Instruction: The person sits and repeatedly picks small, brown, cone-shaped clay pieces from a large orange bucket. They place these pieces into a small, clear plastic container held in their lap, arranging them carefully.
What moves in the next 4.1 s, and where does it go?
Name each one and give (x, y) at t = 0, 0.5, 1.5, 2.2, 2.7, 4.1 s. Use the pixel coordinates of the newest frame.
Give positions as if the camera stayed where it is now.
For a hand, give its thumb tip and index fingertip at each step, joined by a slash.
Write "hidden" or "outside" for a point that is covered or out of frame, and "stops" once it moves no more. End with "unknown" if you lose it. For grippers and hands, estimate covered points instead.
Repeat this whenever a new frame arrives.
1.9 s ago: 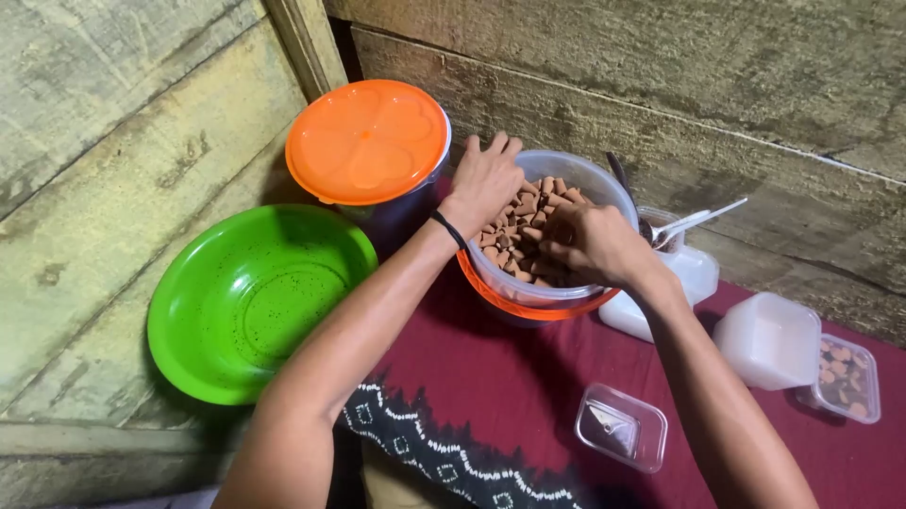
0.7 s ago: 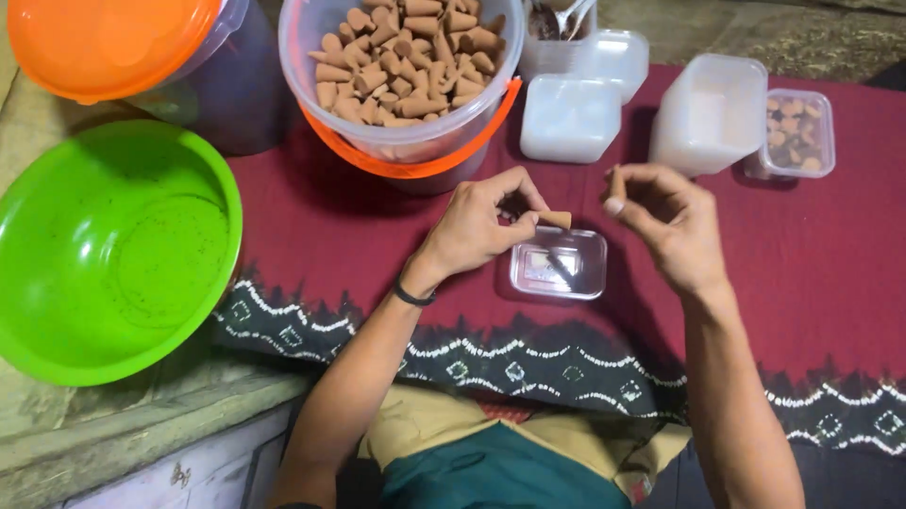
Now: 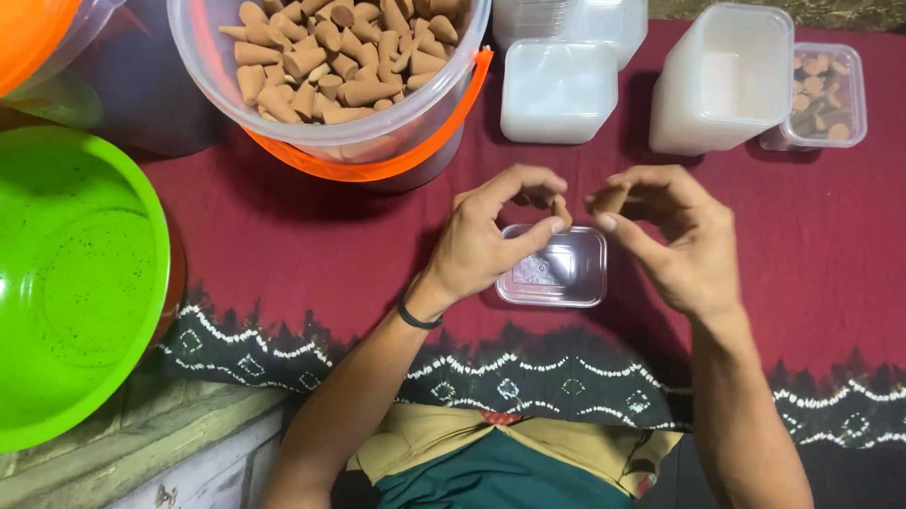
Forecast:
brown clay cone: (561, 211) (561, 237) hidden hidden hidden hidden
brown clay cone: (610, 199) (607, 241) (589, 249) (591, 250) (588, 248) (584, 246)
left hand: (566, 223)/(569, 184) (562, 240)/(563, 233) (513, 254)/(518, 249) (506, 248)/(518, 234) (516, 248)/(520, 239) (523, 249)/(534, 237)
right hand: (595, 222)/(613, 177) (601, 255)/(601, 235) (592, 264)/(594, 241) (590, 268)/(593, 240) (590, 266)/(593, 238) (586, 254)/(578, 221)

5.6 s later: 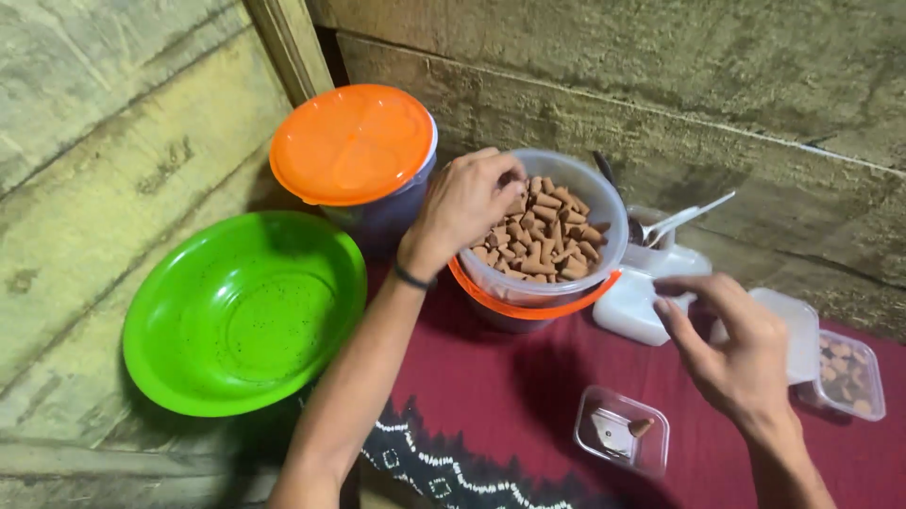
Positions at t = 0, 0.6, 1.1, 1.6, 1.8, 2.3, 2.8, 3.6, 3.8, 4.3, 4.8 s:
left hand: (518, 184)/(520, 179) (504, 183)/(506, 184) (518, 195)/(527, 171) (512, 189)/(524, 182) (514, 193)/(525, 189) (524, 220)/(524, 215) (511, 247)/(521, 239) (515, 234)/(521, 228) (513, 228)/(516, 225) (516, 245)/(517, 237) (532, 239)/(525, 234)
right hand: (659, 305)/(659, 293) (576, 199)/(573, 189) (598, 183)/(591, 166) (597, 190)/(583, 179) (597, 193)/(583, 183) (582, 194)/(580, 188) (571, 248)/(569, 241) (551, 260)/(558, 252) (556, 262)/(562, 255) (555, 254)/(567, 253) (551, 256)/(568, 254)

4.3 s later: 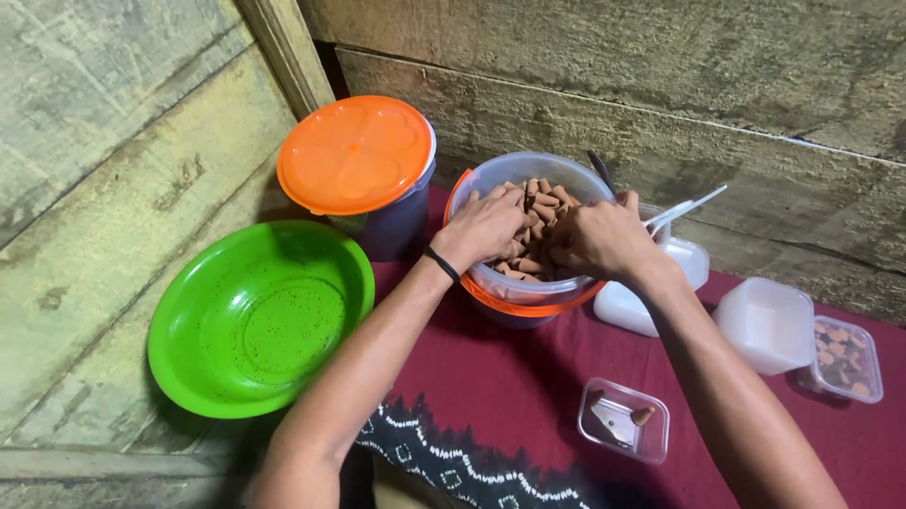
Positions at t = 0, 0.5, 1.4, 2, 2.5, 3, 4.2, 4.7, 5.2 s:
brown clay cone: hidden hidden (529, 223) (629, 356) (612, 397) (614, 403) hidden hidden hidden
brown clay cone: hidden hidden (557, 234) (686, 315) (685, 408) (671, 421) (652, 431) (647, 436) (646, 434)
left hand: (515, 246)/(516, 238) (529, 241)/(523, 236) (525, 226)/(530, 211) (628, 360)/(633, 360) (614, 405)/(623, 398) (618, 404)/(618, 401) (612, 414)/(616, 412) (607, 421)/(607, 421) (599, 419)/(597, 424)
right hand: (553, 254)/(564, 252) (549, 256)/(565, 252) (560, 230)/(562, 227) (708, 290)/(711, 293) (687, 405)/(682, 379) (679, 431)/(682, 415) (656, 441)/(660, 436) (654, 447)/(655, 442) (647, 443)/(650, 439)

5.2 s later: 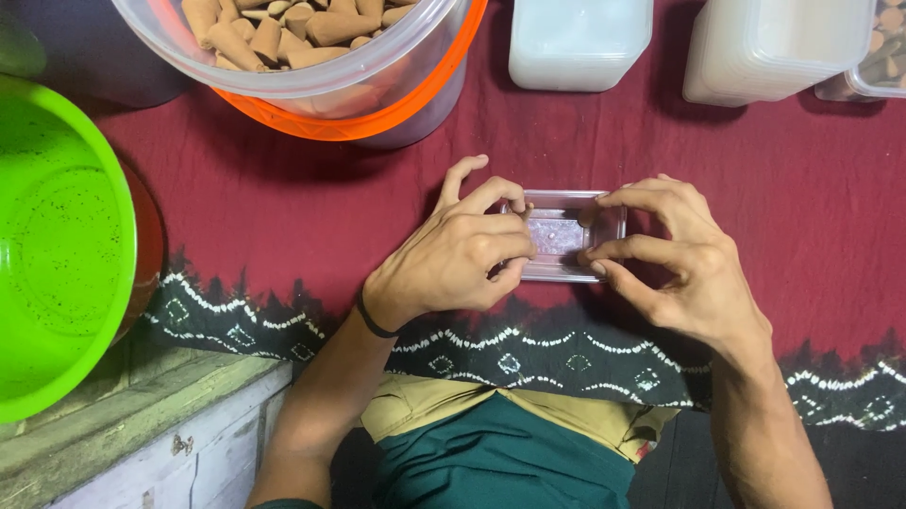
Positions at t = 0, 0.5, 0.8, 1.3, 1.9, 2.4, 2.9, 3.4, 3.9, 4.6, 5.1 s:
left hand: (521, 251)/(521, 258) (505, 245)/(526, 247) (515, 257)/(514, 256) (512, 272)/(513, 261) (509, 245)/(506, 236) (131, 121)/(141, 90) outside outside outside outside outside
right hand: (591, 264)/(594, 257) (594, 260)/(594, 254) (601, 258)/(599, 246) (605, 270)/(601, 252) (606, 257)/(599, 242) (632, 226)/(624, 204) outside outside outside outside outside

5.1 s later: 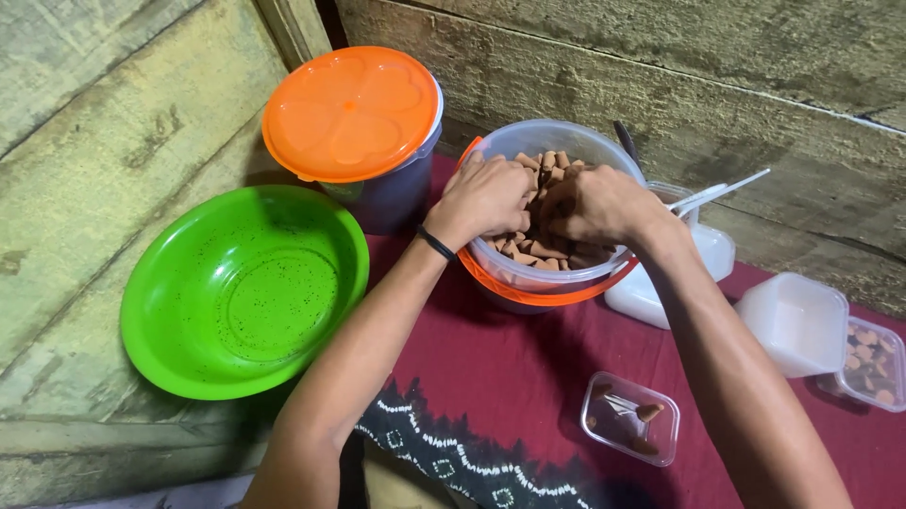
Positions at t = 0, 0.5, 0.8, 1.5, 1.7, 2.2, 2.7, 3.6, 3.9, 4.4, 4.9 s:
brown clay cone: hidden hidden hidden hidden hidden hidden (556, 170) (563, 148) (566, 145) (615, 225) (639, 380)
brown clay cone: hidden hidden hidden hidden hidden hidden hidden (579, 166) (577, 162) (680, 206) (701, 379)
left hand: (526, 223)/(512, 210) (536, 189)/(536, 177) (531, 180)/(535, 172) (537, 207)/(541, 204) (526, 209)/(532, 207) (547, 215)/(536, 203) (550, 159)/(559, 167) (549, 134)/(558, 130) (557, 147)/(567, 126) (592, 216)/(599, 215) (627, 370)/(642, 374)
right hand: (548, 229)/(543, 217) (551, 228)/(552, 215) (547, 222)/(546, 207) (578, 177)/(580, 165) (595, 164)/(592, 157) (602, 159)/(593, 153) (603, 150)/(584, 140) (573, 163)/(577, 143) (570, 164)/(571, 142) (656, 195)/(693, 183) (707, 388)/(694, 369)

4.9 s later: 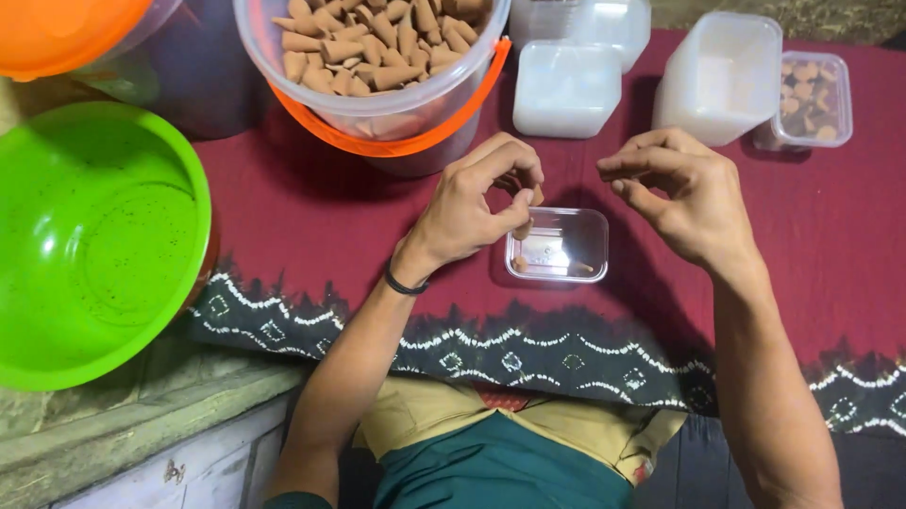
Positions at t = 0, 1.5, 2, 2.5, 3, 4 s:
brown clay cone: (535, 197) (552, 218) (556, 230) hidden hidden hidden
brown clay cone: (612, 174) (604, 213) (596, 214) stops
left hand: (522, 191)/(534, 189) (540, 222)/(555, 213) (552, 228)/(560, 226) (556, 238)/(564, 236) stops
right hand: (620, 182)/(603, 165) (608, 220)/(608, 213) (598, 222)/(605, 210) stops

